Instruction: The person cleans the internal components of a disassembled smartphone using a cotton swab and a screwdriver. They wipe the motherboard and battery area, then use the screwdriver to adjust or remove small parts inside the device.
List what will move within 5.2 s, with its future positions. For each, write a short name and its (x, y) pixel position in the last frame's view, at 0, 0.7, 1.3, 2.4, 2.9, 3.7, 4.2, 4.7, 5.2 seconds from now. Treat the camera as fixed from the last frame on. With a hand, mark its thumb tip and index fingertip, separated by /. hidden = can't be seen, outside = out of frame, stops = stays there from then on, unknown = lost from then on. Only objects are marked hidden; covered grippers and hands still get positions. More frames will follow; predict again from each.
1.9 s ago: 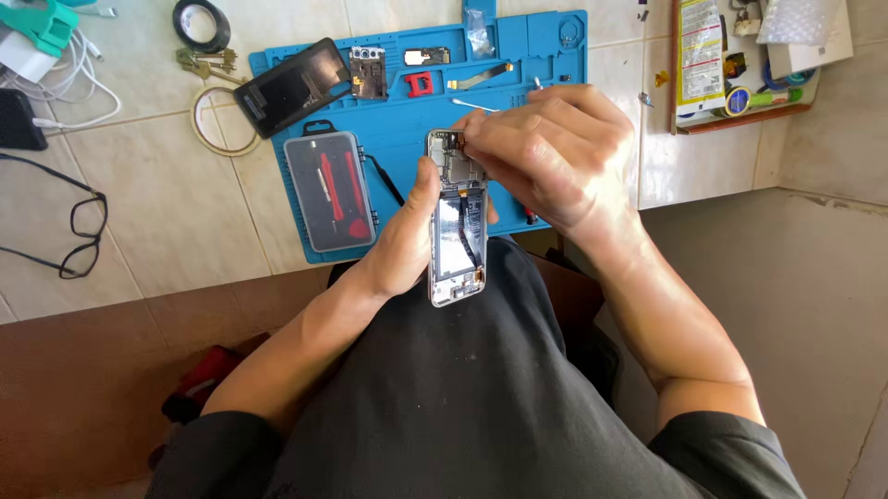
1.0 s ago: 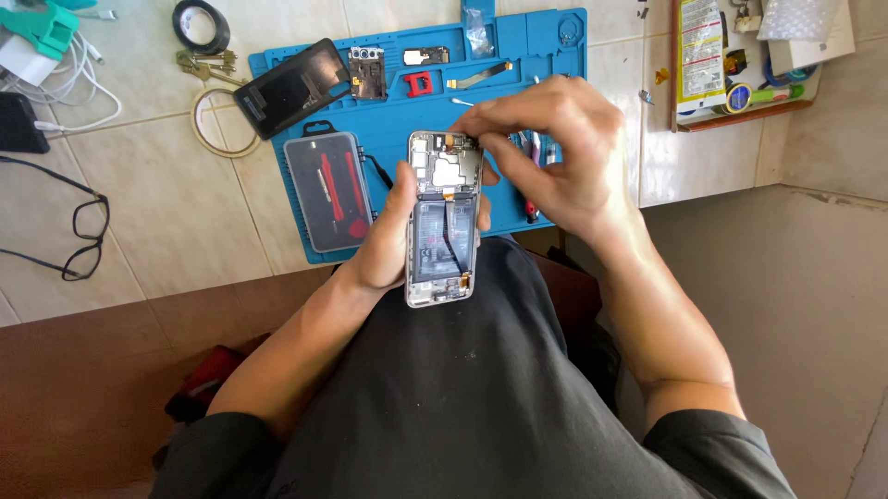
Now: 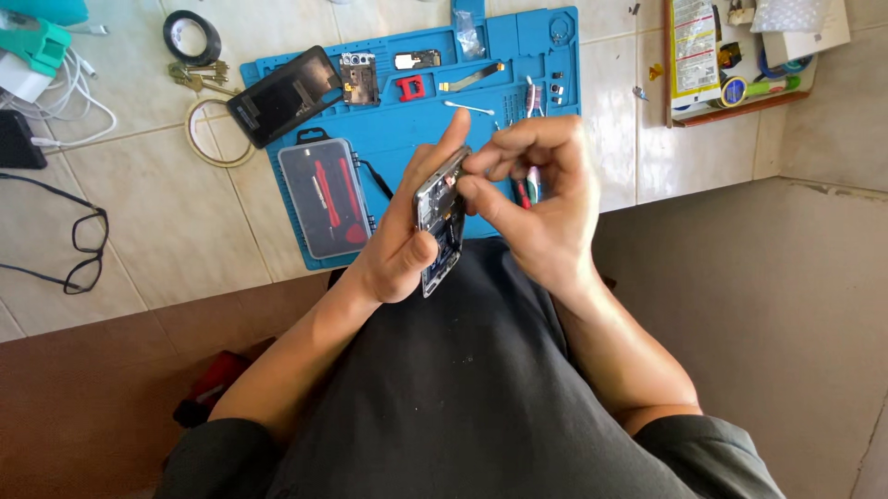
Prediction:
opened smartphone with exposed battery: (441, 222) (435, 203) (434, 197) (425, 206) (425, 215) (420, 220) (420, 217) (422, 209) (374, 171)
left hand: (425, 241)/(458, 127) (440, 235)/(443, 109) (448, 230)/(444, 109) (391, 169)/(450, 103) (382, 170)/(469, 117) (362, 164)/(463, 118) (362, 171)/(447, 118) (370, 158)/(446, 115) (305, 137)/(362, 108)
right hand: (463, 179)/(507, 147) (440, 176)/(470, 133) (445, 166)/(470, 125) (471, 161)/(477, 137) (480, 147)/(505, 132) (472, 156)/(487, 147) (467, 158)/(486, 155) (471, 153)/(487, 141) (459, 183)/(465, 166)

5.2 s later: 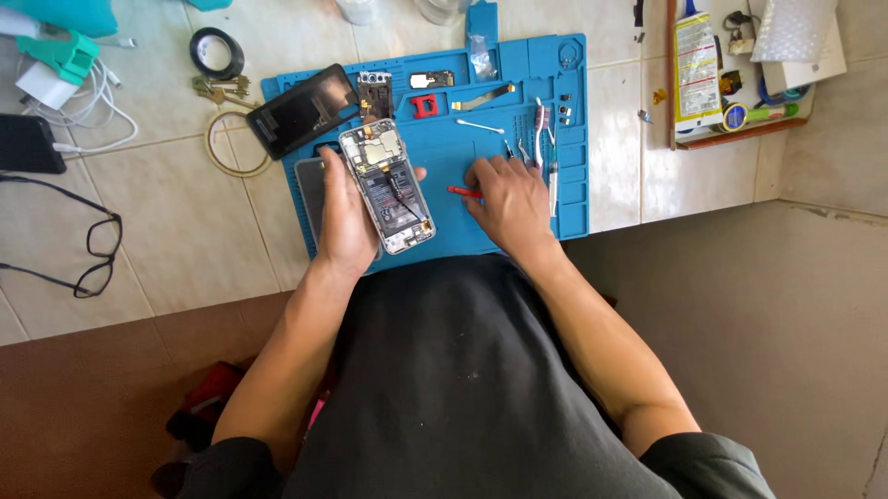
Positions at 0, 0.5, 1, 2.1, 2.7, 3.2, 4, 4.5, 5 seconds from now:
opened smartphone with exposed battery: (387, 187) (429, 189) (448, 190) stops
red plastic pry tool: (465, 191) (487, 185) (498, 192) (510, 193) (516, 180) (510, 146) (496, 159) stops
left hand: (326, 154)/(380, 128) (382, 140)/(393, 134) (400, 147)/(431, 128) (393, 196)/(396, 183) (398, 194)/(402, 188) (408, 200)/(400, 192) (411, 203)/(406, 192) (418, 209)/(412, 180) (417, 215)/(416, 178)
right hand: (469, 201)/(475, 185) (495, 201)/(489, 188) (472, 190)/(470, 197) (481, 195)/(485, 183) (532, 203)/(527, 194) (520, 196)/(521, 176) (482, 239)/(485, 217) (463, 198)/(476, 187) (463, 199)/(476, 178)

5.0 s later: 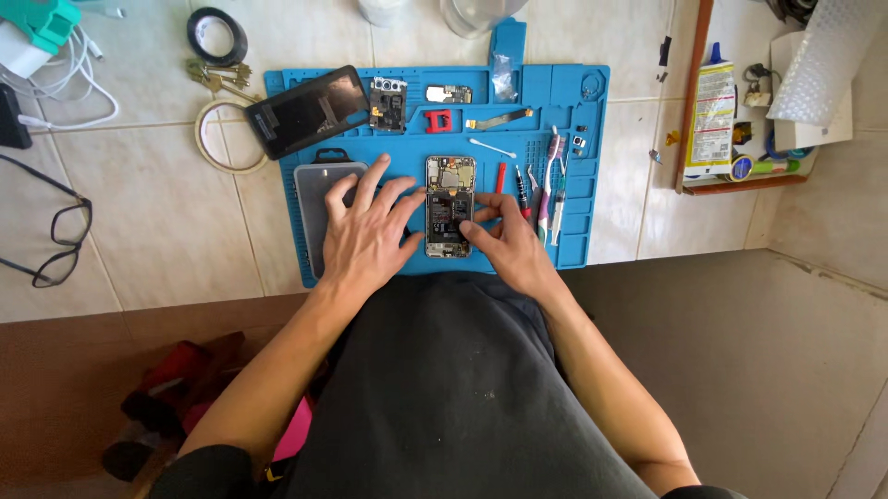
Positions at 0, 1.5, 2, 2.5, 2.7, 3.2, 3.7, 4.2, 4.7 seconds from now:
left hand: (417, 231)/(421, 195) (425, 228)/(425, 213) (425, 227)/(421, 214) (423, 226)/(418, 216) (425, 227)/(416, 218) (419, 222)/(413, 220) (419, 220)/(415, 218) stops
right hand: (468, 223)/(482, 199) (480, 210)/(472, 192) (478, 210)/(471, 192) (477, 207)/(467, 190) (476, 206)/(474, 193) (473, 213)/(472, 203) (471, 221)/(471, 202) (469, 236)/(479, 209) (574, 216)/(563, 221)

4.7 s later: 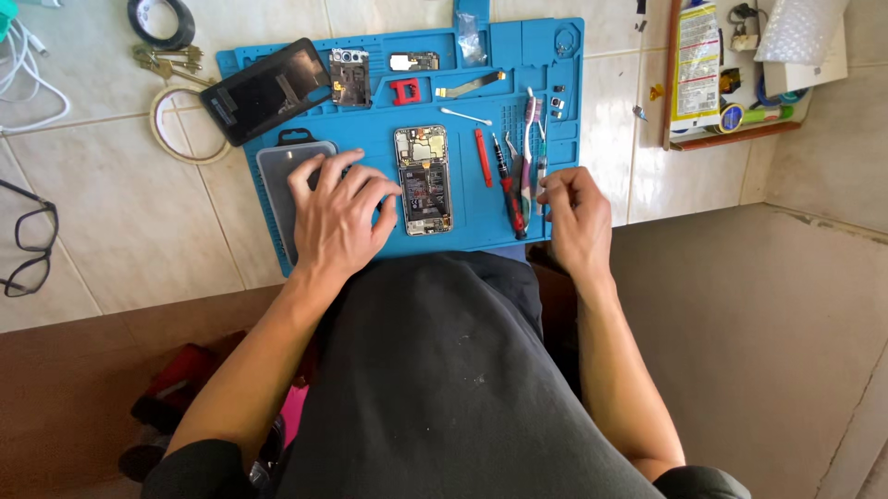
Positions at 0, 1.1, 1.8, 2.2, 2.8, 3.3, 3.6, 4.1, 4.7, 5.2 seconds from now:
pink and white toothbrush: (527, 158) (524, 149) (510, 175) (483, 177) (459, 192) stops
clear round cotton swab container: outside outside outside outside outside outside outside outside (352, 86) (422, 228)
clear round plastic lid: hidden hidden outside outside outside outside outside outside (368, 77) (443, 213)
left hand: (391, 192)/(392, 196) (391, 190)/(374, 210) (385, 194)/(387, 194) (385, 185)/(388, 183) (388, 197)/(390, 197) (360, 138)/(367, 131) (358, 16)/outside (370, 10)/outside (391, 113)/(325, 20) (451, 236)/(409, 153)
right hand: (553, 181)/(542, 188) (515, 150)/(529, 148) (525, 158)/(515, 163) (485, 167)/(494, 149) (478, 174)/(490, 161) (479, 167)/(489, 161) (478, 168)/(490, 166) (482, 167)/(492, 171) (481, 159)/(490, 157) (412, 246)/(436, 155)

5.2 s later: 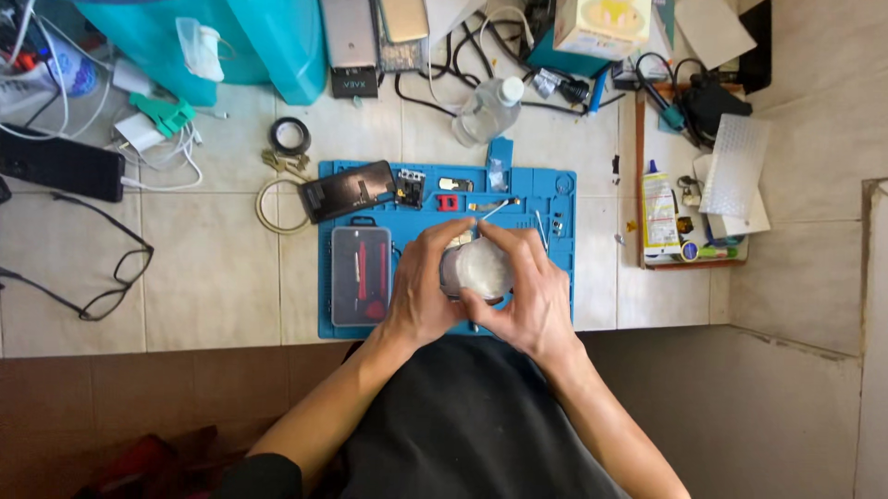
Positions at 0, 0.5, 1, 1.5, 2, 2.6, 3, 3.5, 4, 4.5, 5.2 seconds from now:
clear round cotton swab container: (472, 270) (478, 289) (470, 295) (454, 280) (451, 276) (454, 265) (476, 273) (492, 277) (495, 273) (504, 283) (490, 264)
clear round plastic lid: (483, 268) (485, 285) (483, 290) (532, 277) (535, 277) (540, 276) (498, 271) (502, 278) (505, 273) (510, 280) (492, 263)
white cotton swab: hidden hidden hidden hidden (472, 269) (489, 257) (473, 251) (481, 239) (486, 218) (491, 218) hidden
left hand: (486, 286)/(466, 222) (489, 301)/(479, 257) (485, 319)/(470, 266) (471, 299)/(455, 243) (469, 281)/(466, 235) (464, 280)/(458, 226) (487, 297)/(488, 240) (489, 299)/(496, 245) (497, 300)/(499, 253) (530, 315)/(515, 252) (483, 277)/(499, 217)
right hand: (456, 291)/(482, 226) (475, 297)/(482, 249) (490, 284)/(477, 256) (567, 260)/(531, 245) (475, 273)/(482, 267) (506, 257)/(511, 259) (510, 251)/(509, 256) (516, 242)/(508, 250) (515, 227)/(515, 229) (527, 224)/(519, 234) (574, 224)/(564, 220)

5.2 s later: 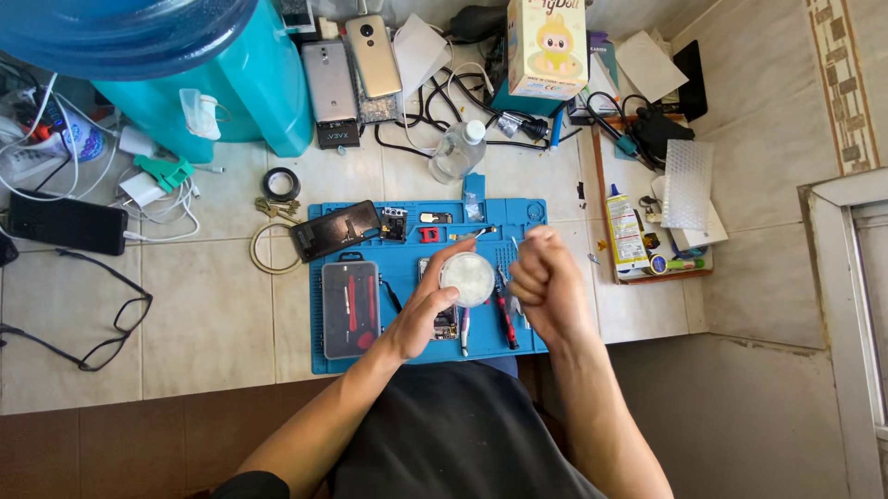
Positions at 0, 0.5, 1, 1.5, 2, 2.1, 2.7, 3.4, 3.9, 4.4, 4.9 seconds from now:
clear round plastic lid: (468, 279) (476, 271) (471, 279) (471, 294) (466, 282) (468, 279) (464, 270) (465, 273) (464, 276) (464, 269) (483, 260)
left hand: (459, 291)/(471, 238) (444, 270)/(470, 230) (435, 279)/(467, 261) (437, 268)/(459, 263) (442, 251)/(461, 255) (445, 250)/(467, 258) (455, 288)/(461, 258) (431, 266)/(461, 262) (448, 280)/(458, 243) (440, 270)/(446, 247) (477, 309)/(449, 246)
right hand: (539, 239)/(529, 235) (495, 267)/(487, 250) (455, 309)/(465, 240) (455, 340)/(467, 257) (443, 324)/(459, 244) (452, 315)/(456, 250) (465, 296)/(457, 247) (458, 312)/(457, 249) (480, 298)/(462, 253) (462, 293)/(469, 247) (504, 266)/(500, 242)

